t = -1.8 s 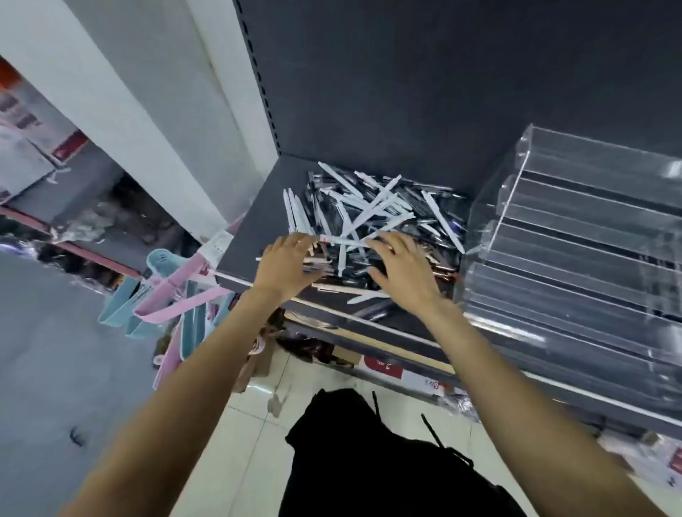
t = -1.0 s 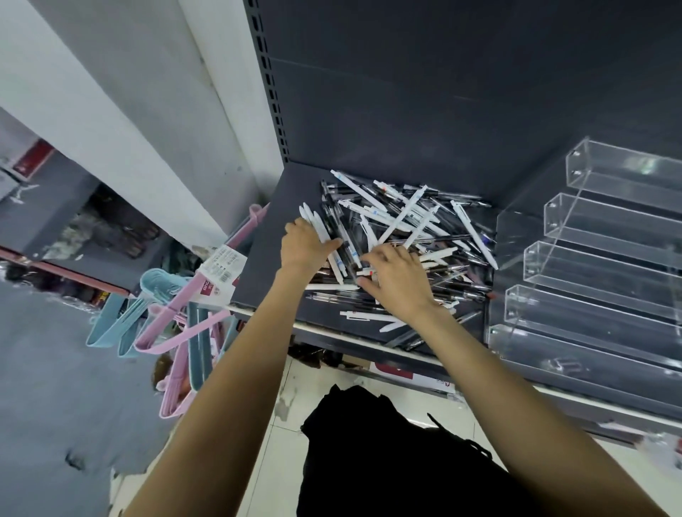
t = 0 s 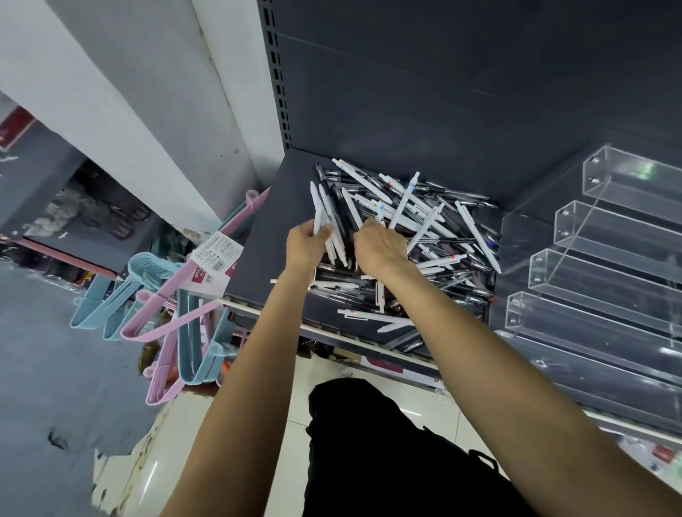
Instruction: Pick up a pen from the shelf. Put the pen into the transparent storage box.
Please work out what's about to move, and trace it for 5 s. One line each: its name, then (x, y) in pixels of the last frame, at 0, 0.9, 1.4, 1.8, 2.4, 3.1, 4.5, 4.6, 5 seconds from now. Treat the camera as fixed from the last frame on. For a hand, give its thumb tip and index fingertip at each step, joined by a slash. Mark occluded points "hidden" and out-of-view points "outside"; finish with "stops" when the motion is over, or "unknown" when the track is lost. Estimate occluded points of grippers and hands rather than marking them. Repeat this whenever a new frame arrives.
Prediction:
bunch of white and black pens: (327, 226) (351, 206) (375, 209) (434, 262) (565, 276) (676, 344) (605, 304) stops
left hand: (329, 226)/(334, 227) (358, 192)/(374, 190) (385, 210)/(401, 216) (463, 245)/(475, 261) (579, 286)/(590, 288) outside (635, 295)/(637, 277) (633, 293)/(633, 276) (630, 284)/(637, 270)
right hand: (370, 238)/(370, 228) (390, 233)/(380, 240) (440, 251)/(441, 242) (514, 236)/(492, 228) (634, 256)/(667, 224) outside outside (668, 329)/outside (615, 332)/(618, 313)

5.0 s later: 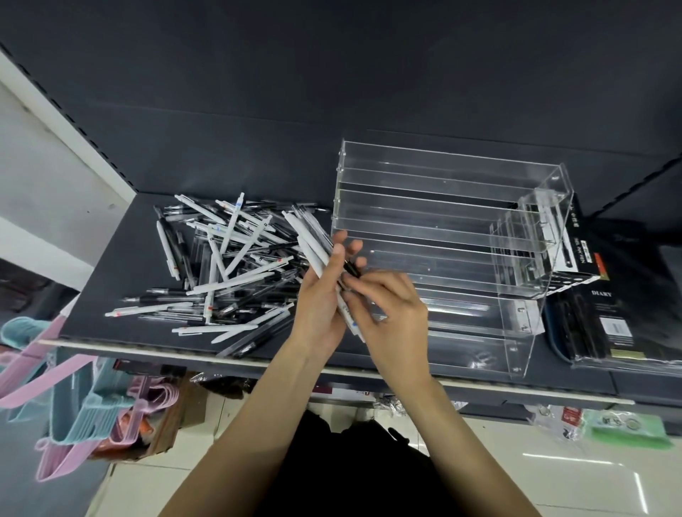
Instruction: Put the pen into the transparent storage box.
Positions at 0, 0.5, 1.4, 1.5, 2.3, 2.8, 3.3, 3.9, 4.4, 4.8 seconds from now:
bunch of white and black pens: (328, 267) (344, 290) (332, 290) (326, 275) (320, 274) (262, 264) (338, 294) (368, 301) (391, 289) (421, 283)
clear black pen: hidden hidden (395, 185) (366, 221) (338, 262) hidden hidden hidden hidden hidden
clear black pen: hidden hidden hidden hidden hidden (366, 253) (371, 292) (391, 298) (412, 297) (435, 290)
left hand: (340, 245)/(351, 233) (365, 276)/(381, 265) (346, 277)/(353, 256) (341, 264)/(346, 243) (334, 259)/(340, 234) (279, 245)/(277, 224) (356, 292)/(358, 257) (386, 298)/(394, 268) (411, 300)/(424, 285) (436, 291)/(448, 272)
right hand: (347, 289)/(345, 272) (343, 246)/(350, 239) (421, 228)/(431, 220) (397, 264)/(404, 263) (360, 291)/(359, 286) (393, 308)/(404, 287) (377, 251)/(371, 214) (382, 251)/(382, 245) (416, 233)/(406, 212) (429, 226)/(422, 224)

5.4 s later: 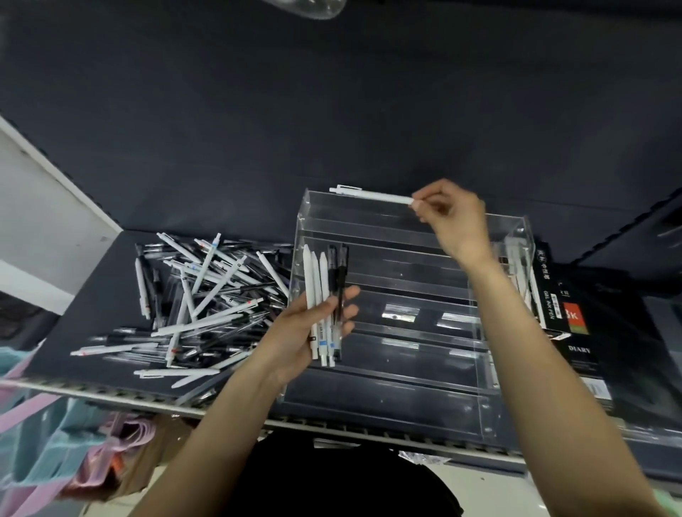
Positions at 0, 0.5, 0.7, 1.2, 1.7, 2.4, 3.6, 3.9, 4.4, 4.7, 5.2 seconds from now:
bunch of white and black pens: (325, 304) (328, 302) (335, 298) (361, 274) (344, 259) (348, 252) (328, 245) (331, 246) (312, 249) (310, 247) (326, 243)
white pen: (373, 195) (356, 209) stops
white pen: hidden hidden hidden (371, 257) (368, 214) (352, 218) stops
white pen: hidden hidden hidden hidden hidden (362, 242) (340, 218) (340, 218) hidden hidden hidden
white pen: hidden hidden hidden hidden hidden hidden (340, 242) (361, 236) (364, 222) (353, 222) (353, 223)
left hand: (336, 299)/(348, 284) (338, 297)/(351, 285) (348, 297)/(363, 291) (368, 287)/(388, 277) (346, 263)/(365, 254) (360, 257)/(360, 262) (340, 248)/(336, 256) (340, 250)/(337, 255) (313, 247)/(318, 245) (312, 245)/(317, 241) (326, 242)/(332, 240)
right hand: (413, 203)/(414, 200) (396, 212)/(397, 208) (397, 211)/(400, 214) (404, 240)/(397, 231) (397, 214)/(400, 208) (386, 236)/(383, 225) (371, 221)/(373, 218) (396, 222)/(392, 213) (402, 210)/(395, 205) (390, 213)/(380, 215) (386, 210)/(382, 202)

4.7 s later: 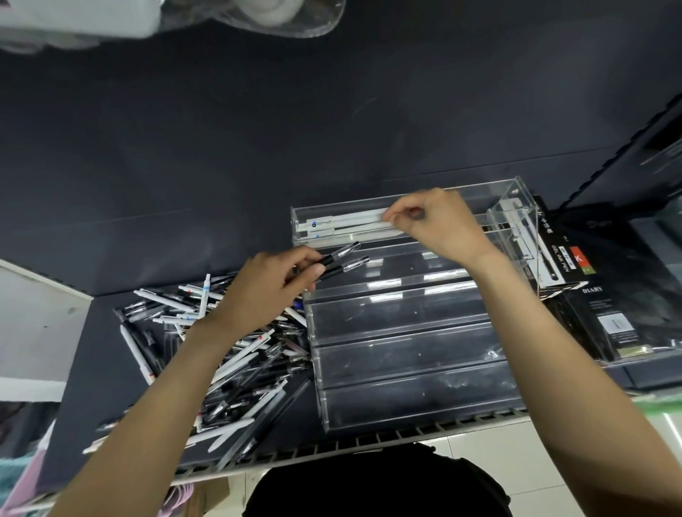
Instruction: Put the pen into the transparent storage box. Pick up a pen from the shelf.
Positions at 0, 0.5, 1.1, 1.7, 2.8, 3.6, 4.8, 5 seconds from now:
bunch of white and black pens: (318, 270) (335, 262) (403, 252) (432, 236) (481, 203) hidden hidden hidden
clear black pen: hidden hidden (473, 198) (447, 203) hidden (453, 202) stops
left hand: (321, 268)/(323, 261) (335, 262)/(341, 258) (409, 252)/(411, 252) (440, 242)/(430, 232) (481, 221)/(480, 206) (176, 453)/(164, 401) (198, 420)/(197, 403) (189, 416)/(194, 399)
right hand: (389, 211)/(379, 216) (390, 212)/(382, 203) (513, 195)/(509, 187) (483, 190)/(482, 187) (530, 207)/(517, 197) (271, 431)/(236, 397) (267, 384)/(255, 382) (270, 384)/(255, 382)

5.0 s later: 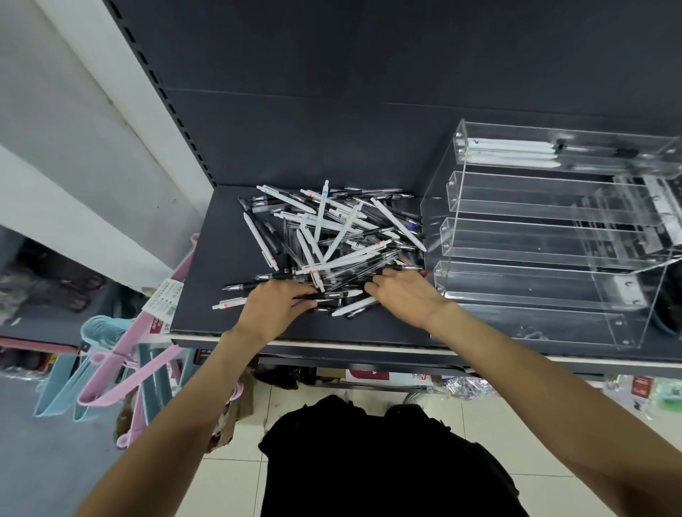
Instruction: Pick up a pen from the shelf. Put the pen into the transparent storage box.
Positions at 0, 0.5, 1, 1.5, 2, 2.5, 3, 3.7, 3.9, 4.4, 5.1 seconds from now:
bunch of mixed pens: (314, 297) (322, 239) (374, 231) (402, 241) (442, 249) (475, 223) (453, 189) (460, 234) (482, 256) (536, 274) (557, 224)
frosted gray pen: hidden hidden hidden hidden hidden (516, 203) (496, 147) (465, 231) (481, 229) (519, 225) (570, 219)
left hand: (315, 296)/(316, 285) (321, 243)/(331, 235) (361, 236)/(376, 222) (395, 239)/(399, 253) (444, 251)/(464, 234) (490, 238)/(489, 237) (465, 188)/(477, 178) (475, 235)/(485, 228) (499, 260)/(505, 247) (552, 278)/(574, 269) (563, 230)/(576, 223)
right hand: (389, 285)/(370, 283) (357, 246)/(365, 249) (357, 246)/(366, 240) (432, 214)/(427, 218) (465, 220)/(458, 209) (560, 156)/(553, 159) (509, 215)/(515, 202) (509, 211)/(513, 192) (511, 203)/(504, 170) (554, 223)/(542, 213) (616, 188)/(618, 179)

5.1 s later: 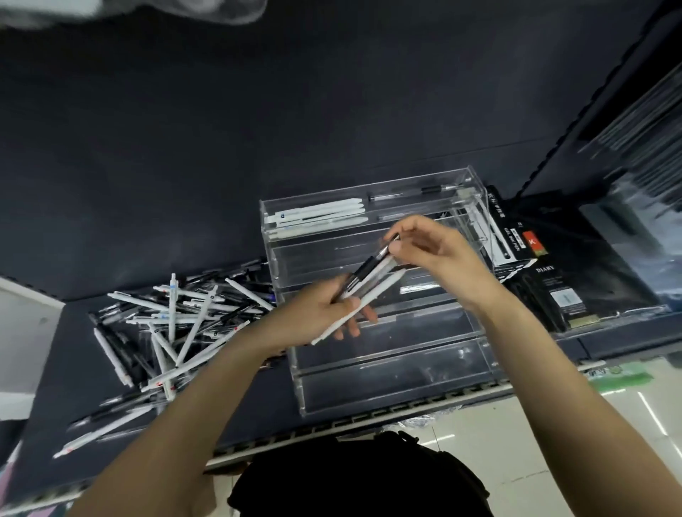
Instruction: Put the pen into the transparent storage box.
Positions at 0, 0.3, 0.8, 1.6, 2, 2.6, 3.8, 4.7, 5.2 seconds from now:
bunch of mixed pens: (357, 290) (365, 272) (402, 243) (404, 236) (398, 242) (418, 231) (363, 247) (311, 250) (276, 264)
clear black pen: (365, 270) (456, 195) (431, 188) (417, 192) (417, 192) (417, 192) (417, 192) (417, 192) hidden
clear black pen: hidden (365, 262) (393, 234) (445, 199) (415, 198) (420, 200) (420, 200) (420, 200) hidden
frosted gray pen: (368, 282) (378, 270) (412, 238) (409, 237) (408, 237) (429, 225) (429, 249) hidden hidden
white pen: hidden hidden hidden hidden hidden hidden (373, 253) (395, 212) (310, 200)
left hand: (361, 296)/(377, 283) (368, 282)/(382, 273) (406, 247)/(419, 242) (404, 239)/(399, 246) (400, 242)/(393, 251) (424, 230)/(429, 234) (366, 249)/(374, 247) (309, 254)/(313, 251) (268, 268)/(278, 255)
right hand: (388, 249)/(384, 242) (512, 182)/(516, 170) (465, 181)/(463, 176) (485, 174)/(481, 165) (455, 180)/(453, 178) (449, 206)/(449, 194) (481, 225)/(465, 236) (437, 214)/(434, 201) (347, 187)/(346, 185)

